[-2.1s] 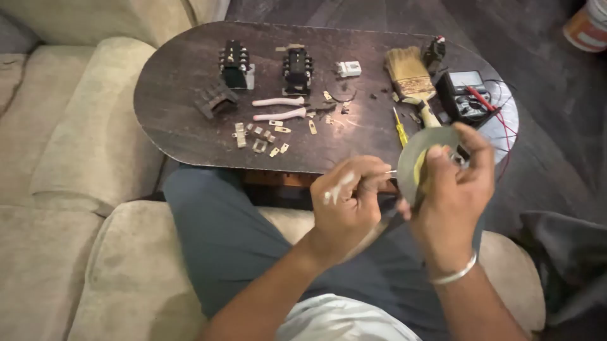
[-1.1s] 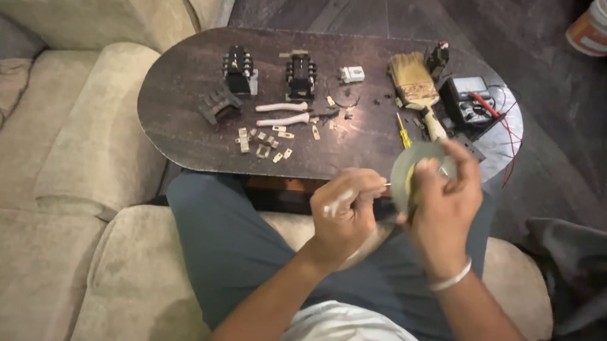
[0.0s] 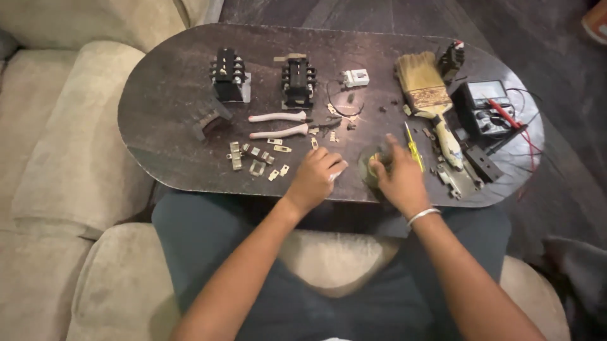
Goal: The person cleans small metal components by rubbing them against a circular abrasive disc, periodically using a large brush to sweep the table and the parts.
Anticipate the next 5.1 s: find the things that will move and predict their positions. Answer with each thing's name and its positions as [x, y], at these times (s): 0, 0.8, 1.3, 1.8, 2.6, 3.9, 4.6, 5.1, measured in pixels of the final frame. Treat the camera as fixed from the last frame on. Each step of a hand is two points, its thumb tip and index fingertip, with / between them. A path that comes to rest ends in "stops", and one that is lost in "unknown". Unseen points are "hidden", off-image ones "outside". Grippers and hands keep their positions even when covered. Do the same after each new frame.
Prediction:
broken grey abrasive disc with yellow label: [374, 167] [377, 146] [377, 146] [379, 152] [360, 160] [354, 163] stops
small flat metal contact plate: [343, 165] [352, 151] [346, 154] [351, 155] [351, 158] hidden hidden hidden
left hand: [333, 174]/[347, 164] [344, 160]/[347, 150] [339, 163]/[340, 152] [349, 163]/[347, 157] [345, 160]/[349, 155] stops
right hand: [375, 162]/[387, 134] [371, 218]/[372, 196] [358, 214]/[358, 195] [369, 172]/[387, 145] [373, 179]/[365, 169] [357, 198]/[356, 171] [363, 192]/[357, 167] [362, 198]/[353, 176]

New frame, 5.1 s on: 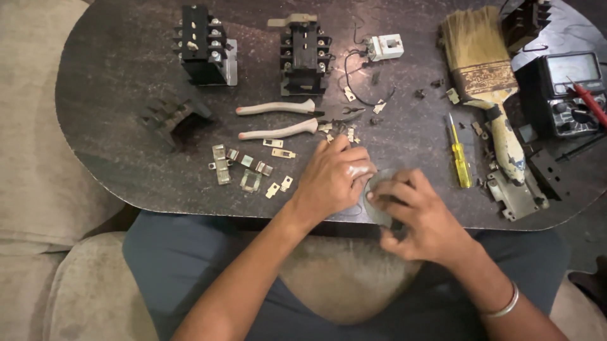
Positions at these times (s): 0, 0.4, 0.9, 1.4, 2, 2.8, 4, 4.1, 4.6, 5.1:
broken grey abrasive disc with yellow label: [381, 197] [386, 193] [389, 197] [392, 185] [379, 206] [403, 179] [394, 178] [395, 179] [386, 193] [386, 193]
right hand: [389, 234]/[376, 204] [398, 233]/[378, 205] [386, 228]/[387, 172] [386, 208]/[394, 164] [376, 236]/[378, 194] [394, 202]/[409, 165] [388, 206]/[397, 170] [392, 205]/[399, 169] [383, 221]/[387, 186] [381, 215]/[389, 182]

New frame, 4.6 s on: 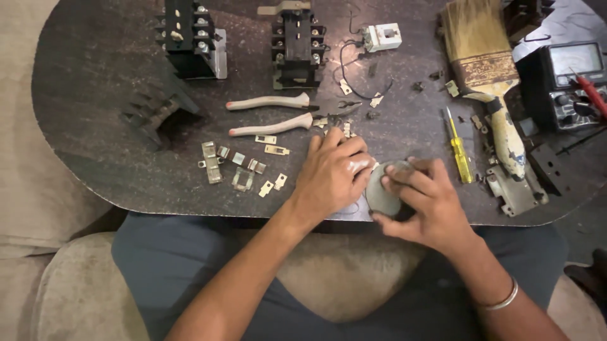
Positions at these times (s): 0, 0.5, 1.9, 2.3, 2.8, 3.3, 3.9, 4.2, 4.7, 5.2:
broken grey abrasive disc with yellow label: [384, 189] [384, 189] [375, 150] [362, 160] [371, 165] [385, 168] [388, 167] [388, 176] [391, 177] [394, 184]
small flat metal contact plate: [375, 165] [379, 161] [381, 169] [408, 162] [374, 164] [393, 174] [400, 160] hidden hidden hidden
left hand: [370, 172]/[370, 166] [370, 173]/[370, 167] [361, 151]/[359, 136] [353, 171]/[359, 158] [356, 188]/[360, 165] [372, 206]/[376, 185] [370, 206]/[373, 185] [373, 205]/[375, 182] [374, 209]/[379, 184] [371, 213]/[377, 189]
right hand: [380, 217]/[385, 182] [378, 211]/[387, 177] [412, 157]/[415, 149] [402, 165]/[413, 160] [392, 176]/[377, 162] [397, 179]/[396, 167] [406, 161]/[405, 159] [400, 175]/[398, 172] [392, 179]/[400, 177] [410, 168]/[408, 167]

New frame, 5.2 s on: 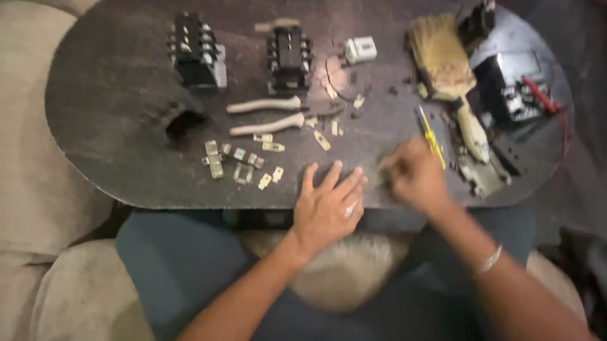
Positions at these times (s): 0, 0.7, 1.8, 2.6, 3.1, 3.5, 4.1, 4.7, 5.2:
broken grey abrasive disc with yellow label: [377, 174] [376, 171] [380, 168] [382, 165] [379, 166] [380, 165] [378, 184] [377, 200] [386, 209]
small flat metal contact plate: hidden hidden hidden [392, 156] [393, 157] [393, 159] [395, 182] [397, 206] [396, 213]
left hand: [360, 201]/[364, 180] [358, 200]/[362, 179] [362, 198]/[366, 176] [358, 200]/[363, 181] [358, 199]/[364, 179] [359, 199]/[364, 179] [360, 204]/[361, 187] [350, 220]/[367, 209] [377, 207]/[369, 185]
right hand: [391, 165]/[389, 163] [389, 158]/[397, 157] [396, 169]/[392, 158] [409, 156]/[410, 148] [397, 154]/[393, 150] [400, 161]/[397, 152] [401, 180]/[396, 171] [401, 210]/[403, 207] [405, 218]/[404, 215]

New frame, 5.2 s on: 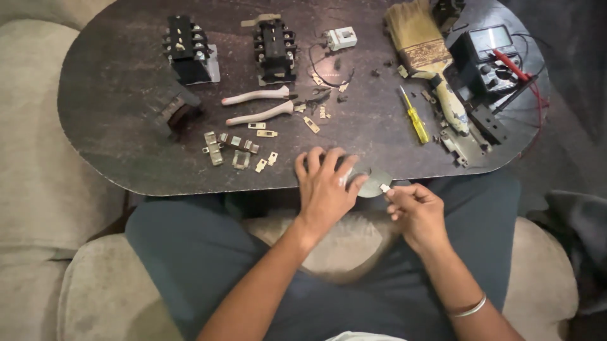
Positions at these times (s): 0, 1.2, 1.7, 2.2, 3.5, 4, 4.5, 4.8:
broken grey abrasive disc with yellow label: [372, 180] [353, 180] [358, 171] [358, 165] [363, 162] [362, 152] stops
left hand: [363, 179]/[355, 160] [344, 181]/[355, 167] [351, 177]/[350, 159] [350, 179]/[350, 154] [348, 179]/[351, 165] [348, 179]/[352, 164] [363, 189]/[353, 163] [360, 190]/[354, 166]
right hand: [394, 192]/[393, 190] [365, 194]/[361, 184] [371, 177]/[369, 168] [369, 174]/[368, 167] [379, 158]/[379, 155] [371, 154]/[372, 153] [377, 155]/[377, 155] [377, 143]/[379, 140]

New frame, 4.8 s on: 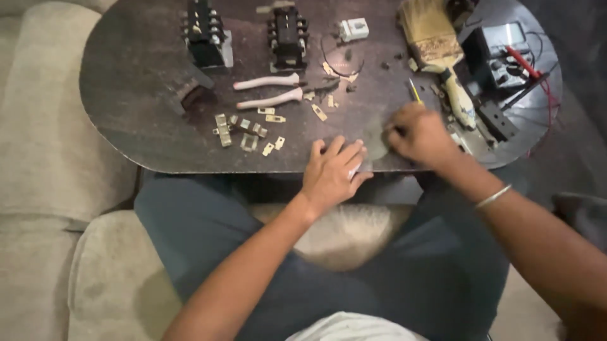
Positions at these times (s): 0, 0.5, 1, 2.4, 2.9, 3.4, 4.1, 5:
left hand: [369, 177]/[364, 153] [371, 175]/[364, 153] [366, 170]/[364, 144] [353, 161]/[360, 146] [341, 160]/[347, 144] [347, 151]/[357, 137] [353, 151]/[357, 135] [350, 166]/[353, 152]
right hand: [388, 133]/[390, 130] [409, 128]/[409, 122] [456, 143]/[455, 138] [438, 168]/[446, 170] [434, 191]/[438, 196] [402, 201]/[405, 199] [390, 200]/[390, 197] [382, 125]/[385, 124]

